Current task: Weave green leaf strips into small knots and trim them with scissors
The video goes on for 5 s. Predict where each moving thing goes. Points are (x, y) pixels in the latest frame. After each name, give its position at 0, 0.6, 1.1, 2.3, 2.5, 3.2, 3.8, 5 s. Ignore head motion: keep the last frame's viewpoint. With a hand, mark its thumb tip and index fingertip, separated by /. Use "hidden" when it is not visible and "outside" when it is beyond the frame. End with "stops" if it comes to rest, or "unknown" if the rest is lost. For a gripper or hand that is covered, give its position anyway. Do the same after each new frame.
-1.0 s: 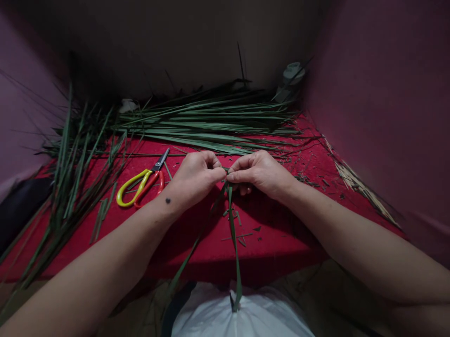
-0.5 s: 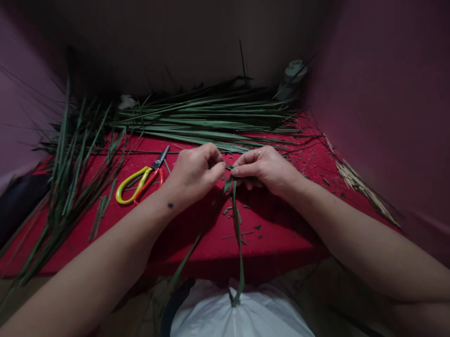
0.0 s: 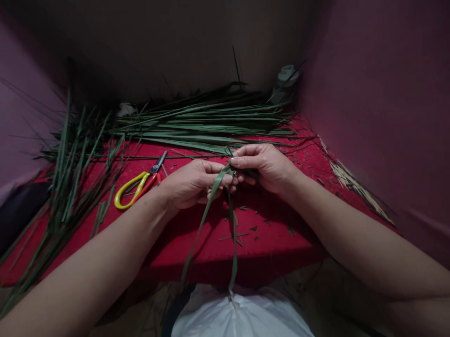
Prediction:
woven green leaf strip: (231, 169) (228, 176) (227, 178) (241, 200) (236, 202) (228, 192) (231, 168) (222, 176)
left hand: (234, 180)/(234, 185) (223, 167)/(223, 169) (220, 169)/(225, 171) (114, 144)/(90, 171) (148, 175)/(144, 152) (186, 162)/(184, 173) (194, 164)/(200, 162) (217, 173)/(213, 169)
right hand: (230, 162)/(235, 160) (231, 178)/(235, 174) (228, 187)/(234, 183) (247, 220)/(252, 206) (243, 218)/(246, 206) (231, 201)/(238, 197) (232, 174)/(239, 167) (226, 187)/(231, 184)

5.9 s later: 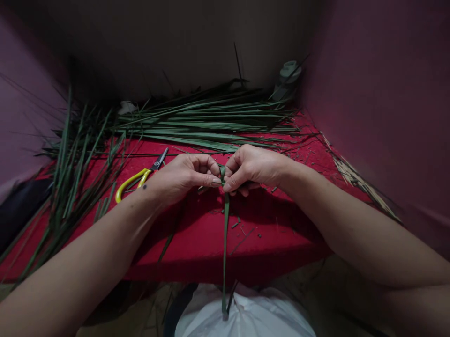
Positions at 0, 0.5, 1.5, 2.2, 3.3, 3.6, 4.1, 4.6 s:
woven green leaf strip: (224, 178) (222, 174) (215, 159) (221, 155) (221, 158) (220, 160) (221, 164) (220, 175)
left hand: (224, 183)/(222, 176) (225, 179)/(221, 169) (217, 167)/(213, 168) (213, 170)/(217, 169) (216, 163)/(219, 165) (216, 170)/(220, 169) (219, 177)/(220, 180) (223, 182)/(222, 189)
right hand: (226, 192)/(229, 189) (227, 185)/(231, 183) (219, 166)/(223, 164) (224, 156)/(223, 150) (224, 166)/(228, 156) (223, 166)/(225, 156) (222, 165)/(222, 159) (220, 175)/(222, 169)

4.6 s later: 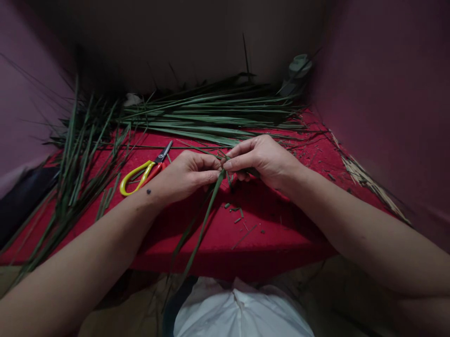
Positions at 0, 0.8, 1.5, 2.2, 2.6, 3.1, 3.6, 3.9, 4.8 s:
woven green leaf strip: (224, 168) (227, 166) (224, 168) (226, 167) (224, 172) (229, 168) (226, 171) (229, 165) (210, 143)
left hand: (227, 176)/(226, 183) (229, 181)/(225, 186) (227, 176)/(226, 180) (226, 179)/(220, 183) (228, 180)/(221, 186) (229, 179)/(229, 184) (236, 178)/(229, 189) (232, 171)/(230, 171) (214, 154)/(211, 153)
right hand: (224, 168)/(226, 162) (225, 144)/(230, 165) (218, 158)/(230, 166) (226, 153)/(234, 174) (224, 175)/(232, 179) (226, 164)/(235, 170) (224, 165)/(235, 172) (228, 159)/(238, 166) (273, 93)/(266, 116)

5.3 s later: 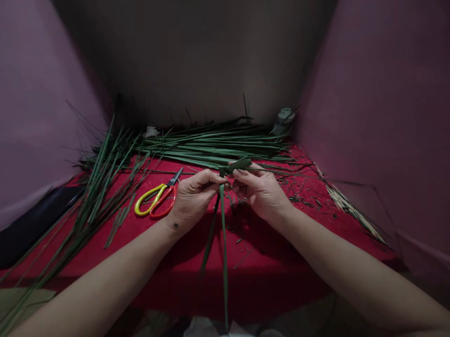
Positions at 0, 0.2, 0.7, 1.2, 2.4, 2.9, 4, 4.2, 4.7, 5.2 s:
woven green leaf strip: (226, 170) (229, 170) (226, 180) (223, 182) (228, 181) (227, 181) (223, 189) (225, 186) (227, 182) (227, 183)
left hand: (226, 185)/(225, 183) (219, 184)/(224, 182) (230, 182)/(229, 180) (223, 172)/(221, 177) (226, 187)/(227, 182) (227, 181)/(223, 183) (224, 177)/(223, 180) (229, 180)/(227, 180) (228, 177)/(223, 186) (230, 183)/(225, 189)
right hand: (234, 171)/(234, 171) (237, 170)/(233, 171) (225, 187)/(225, 197) (224, 183)/(225, 188) (226, 186)/(233, 179) (227, 184)/(235, 182) (225, 185)/(229, 186) (222, 189)/(227, 188) (227, 184)/(235, 183) (229, 186)/(235, 183)

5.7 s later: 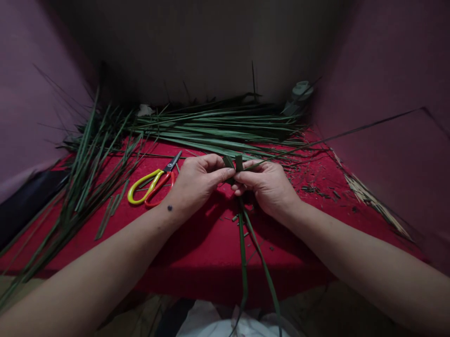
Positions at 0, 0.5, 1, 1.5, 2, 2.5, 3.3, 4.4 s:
woven green leaf strip: (236, 169) (237, 171) (236, 172) (238, 169) (242, 167) (243, 164) (245, 164) (247, 167)
left hand: (236, 171)/(234, 176) (238, 167)/(233, 171) (238, 164)/(232, 162) (238, 166)/(232, 173) (247, 181)/(239, 186) (244, 176)/(239, 183) (243, 179)/(243, 181) (247, 182)/(251, 184)
right hand: (235, 176)/(235, 175) (237, 178)/(236, 178) (235, 178)/(238, 175) (241, 170)/(245, 167) (244, 161)/(255, 166) (249, 151)/(246, 162) (243, 162)/(250, 172) (240, 165)/(247, 172)

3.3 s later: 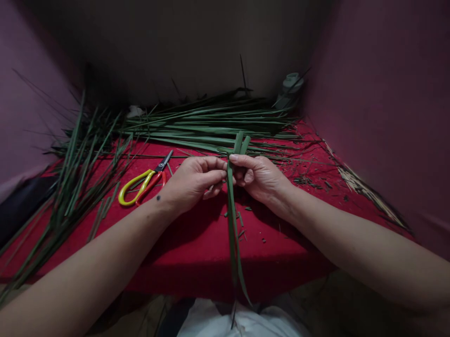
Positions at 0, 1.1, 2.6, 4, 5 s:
woven green leaf strip: (233, 159) (235, 163) (238, 165) (235, 160) (240, 173)
left hand: (232, 175)/(233, 177) (236, 177)/(240, 179) (235, 183)/(242, 188) (226, 169)/(221, 179) (230, 184)/(237, 191)
right hand: (230, 158)/(238, 167) (228, 161)/(235, 167) (229, 155)/(238, 164) (231, 149)/(235, 156) (238, 179)/(239, 184)

